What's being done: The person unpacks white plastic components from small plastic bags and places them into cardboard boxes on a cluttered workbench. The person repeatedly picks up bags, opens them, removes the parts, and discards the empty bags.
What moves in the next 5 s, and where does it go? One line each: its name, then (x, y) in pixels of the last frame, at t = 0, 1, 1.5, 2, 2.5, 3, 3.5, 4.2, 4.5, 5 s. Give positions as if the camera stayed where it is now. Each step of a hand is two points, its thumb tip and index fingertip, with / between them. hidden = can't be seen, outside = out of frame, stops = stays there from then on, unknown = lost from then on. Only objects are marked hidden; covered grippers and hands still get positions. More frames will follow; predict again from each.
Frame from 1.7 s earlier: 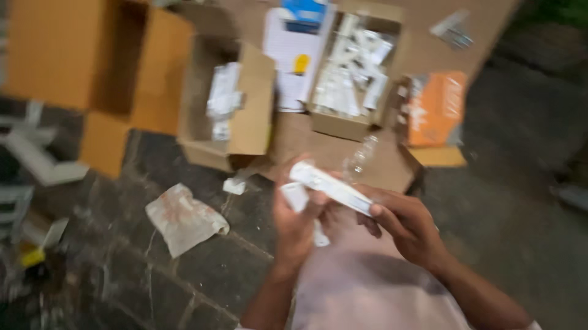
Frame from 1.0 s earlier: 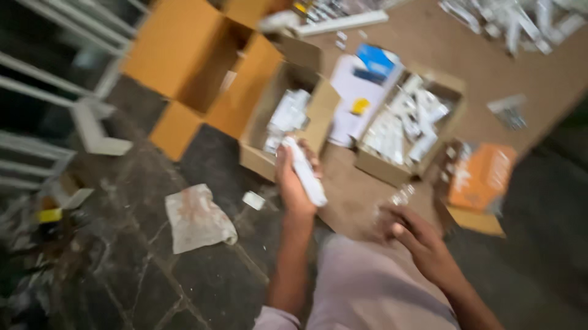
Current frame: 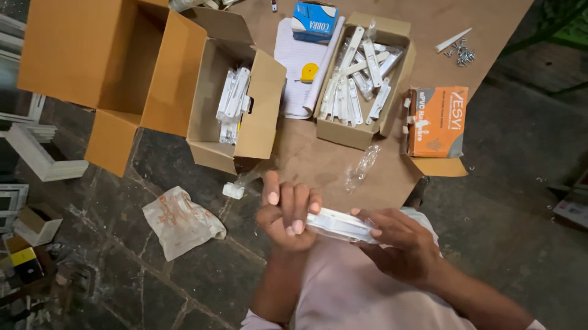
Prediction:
bagged white window latch: (342, 225) (326, 177) (140, 43) (141, 88) (141, 88) (141, 88) hidden hidden hidden hidden
bagged white window latch: hidden hidden hidden hidden hidden hidden (355, 144) (332, 154) (325, 147) (336, 181)
bagged white window latch: hidden hidden hidden hidden hidden hidden (369, 148) (381, 168) (385, 175) (360, 171)
left hand: (285, 204)/(273, 199) (322, 190)/(336, 172) (147, 62)/(127, 62) (389, 86)/(374, 51) (381, 87)/(391, 53) (376, 90)/(392, 61) (369, 147)/(363, 123) (339, 163)/(330, 134) (332, 156)/(306, 130) (335, 162)/(343, 161)
right hand: (354, 244)/(373, 229) (339, 209)/(350, 205) (366, 199)/(366, 187) (413, 175)/(417, 168) (421, 158)/(416, 160) (425, 139)/(426, 139) (380, 159)/(378, 149) (383, 170)/(376, 164) (379, 176)/(379, 179) (358, 172)/(357, 171)

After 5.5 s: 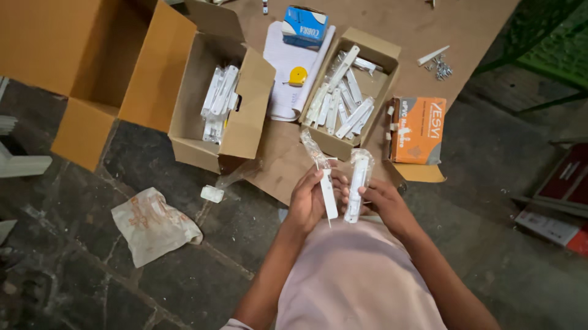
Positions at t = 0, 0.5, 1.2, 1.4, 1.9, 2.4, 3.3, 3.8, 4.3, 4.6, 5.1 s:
bagged white window latch: (328, 193) (332, 221) (329, 209) (330, 213) (324, 206) (320, 195) (316, 181) (316, 173) (309, 204) (229, 156) hidden
bagged white window latch: (356, 188) (393, 190) (386, 196) (383, 202) (388, 189) (379, 195) (351, 199) (349, 180) (330, 213) (250, 152) hidden
left hand: (318, 171)/(334, 163) (322, 221)/(348, 223) (325, 214)/(341, 202) (325, 221)/(342, 211) (326, 217)/(335, 202) (349, 217)/(343, 194) (353, 205)/(335, 160) (350, 183)/(340, 159) (336, 234)/(341, 223) (254, 165)/(250, 156) (218, 99)/(198, 85)
right hand: (362, 190)/(352, 187) (396, 196)/(384, 189) (386, 206)/(373, 198) (391, 205)/(375, 198) (395, 193)/(379, 179) (382, 201)/(388, 205) (377, 228)/(355, 226) (368, 215)/(360, 232) (376, 203)/(373, 208) (422, 189)/(412, 196) (386, 187)/(384, 186)

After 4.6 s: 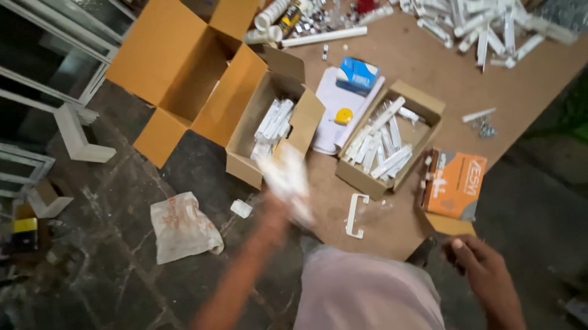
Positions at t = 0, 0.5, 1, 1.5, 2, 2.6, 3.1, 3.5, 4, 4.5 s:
bunch of bagged white latches: hidden hidden hidden (385, 149) (364, 228) (391, 234) (397, 240) (393, 243) (416, 239) (414, 246)
bagged white window latch: hidden hidden hidden hidden (325, 184) (334, 221) (372, 211) (368, 212) (355, 201) (384, 208)
left hand: (298, 193)/(295, 186) (278, 133)/(265, 120) (377, 156)/(361, 136) (380, 159)/(359, 140) (335, 190)/(320, 181) (342, 209)/(342, 210) (390, 219)/(388, 220) (388, 218)/(385, 218) (374, 201)/(372, 201) (408, 220)/(406, 216)
right hand: (456, 245)/(446, 251) (419, 236)/(417, 236) (387, 161)/(387, 154) (395, 165)/(397, 164) (362, 222)/(354, 228) (391, 230)/(384, 233) (398, 242)/(381, 235) (397, 246)/(380, 237) (421, 239)/(399, 219) (431, 238)/(393, 243)

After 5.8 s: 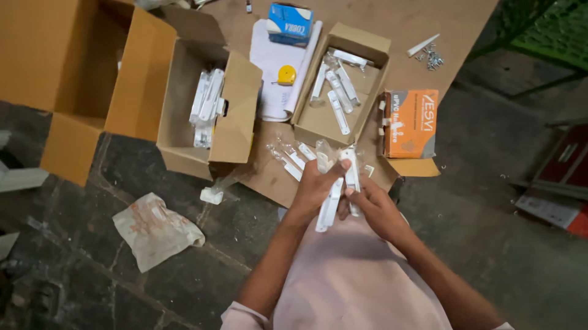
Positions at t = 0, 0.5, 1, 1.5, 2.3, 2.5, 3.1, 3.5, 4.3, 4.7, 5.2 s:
bunch of bagged white latches: (340, 188) (332, 182) (264, 128) (201, 91) stops
bagged white window latch: (307, 152) (309, 153) (310, 154) (311, 154) (329, 149) (332, 158) (355, 190) (348, 194) (348, 173) (127, 54) (113, 62)
bagged white window latch: (296, 159) (296, 159) (296, 159) (296, 159) (298, 152) (300, 148) (305, 165) (308, 160) (288, 165) (257, 182) (284, 172)
bagged white window latch: (291, 171) (291, 171) (291, 171) (291, 171) hidden hidden (297, 173) (298, 169) (282, 165) (255, 178) (277, 175)
bagged white window latch: (323, 162) (296, 156) (247, 175) (269, 180) hidden hidden (290, 182) (293, 180) (282, 178) (287, 182) (294, 186)
left hand: (344, 164)/(344, 177) (312, 147)/(321, 153) (253, 158)/(258, 157) (279, 170)/(276, 172) (308, 156)/(295, 157) (310, 154)/(295, 153) (308, 178)/(307, 162) (328, 174)/(299, 149) (301, 164)/(269, 148) (273, 171)/(249, 164) (295, 172)/(277, 160)
right hand: (350, 189)/(342, 188) (337, 195)/(335, 183) (261, 153)/(266, 112) (294, 135)/(293, 128) (333, 159)/(340, 150) (339, 169)/(344, 158) (357, 205)/(374, 192) (349, 209)/(370, 201) (347, 195)/(358, 183) (130, 107)/(128, 61) (302, 167)/(297, 159)

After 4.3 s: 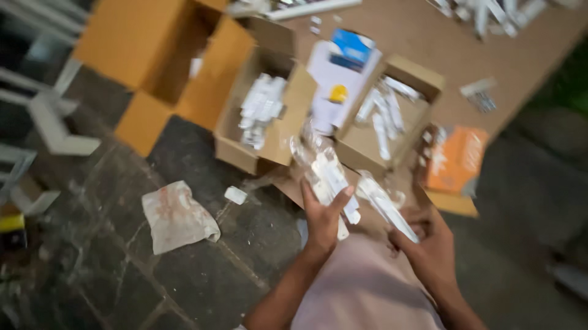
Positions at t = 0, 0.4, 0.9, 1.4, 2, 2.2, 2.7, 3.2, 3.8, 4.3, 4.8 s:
bagged white window latch: (388, 209) (219, 69) (203, 74) (203, 74) (203, 74) (203, 74) (203, 74) (203, 74) (203, 74) hidden hidden
bagged white window latch: (340, 188) (304, 197) (335, 193) (401, 205) (377, 212) (374, 214) (375, 229) (372, 228) (322, 150) hidden hidden
bagged white window latch: (328, 188) (298, 194) (325, 194) (356, 205) (354, 214) (351, 214) (346, 213) (344, 213) (319, 176) (249, 122) (379, 190)
bagged white window latch: (325, 200) (330, 204) (337, 210) (344, 216) (341, 200) (335, 196) hidden hidden hidden (246, 147) (357, 203)
left hand: (347, 190)/(318, 171) (316, 193)/(293, 182) (340, 196)/(323, 182) (370, 207)/(353, 190) (362, 207)/(374, 201) (354, 205)/(364, 197) (346, 203)/(355, 194) (350, 204)/(361, 194) (334, 174)/(324, 152) (243, 121)/(241, 108) (380, 194)/(372, 174)
right hand: (386, 229)/(400, 220) (216, 112)/(224, 76) (346, 194)/(340, 186) (396, 216)/(407, 209) (377, 244)/(395, 220) (381, 263)/(390, 232) (397, 272)/(402, 251) (396, 276)/(401, 256) (377, 218)/(382, 194) (388, 213)/(386, 206) (384, 223)/(393, 203)

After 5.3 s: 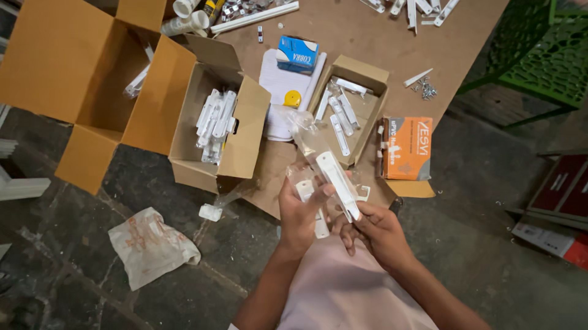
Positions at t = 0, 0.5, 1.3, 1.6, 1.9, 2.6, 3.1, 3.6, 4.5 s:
bagged white window latch: (338, 186) (327, 187) (325, 200) (321, 204) (312, 216) hidden hidden hidden hidden
bagged white window latch: (311, 207) (311, 212) (313, 219) (316, 224) (321, 233) (240, 168) (342, 199) (364, 224) (367, 241)
left hand: (329, 184)/(319, 157) (330, 195)/(319, 167) (343, 229)/(333, 191) (347, 230)/(338, 198) (347, 226)/(336, 199) (209, 145)/(220, 135) (313, 181)/(330, 167) (346, 229)/(340, 194) (362, 261)/(367, 224)
right hand: (353, 214)/(337, 215) (351, 214)/(340, 223) (349, 221)/(343, 228) (347, 230)/(346, 228) (355, 221)/(353, 212) (364, 201)/(359, 200) (357, 222)/(345, 201) (383, 236)/(388, 239) (383, 231)/(397, 240)

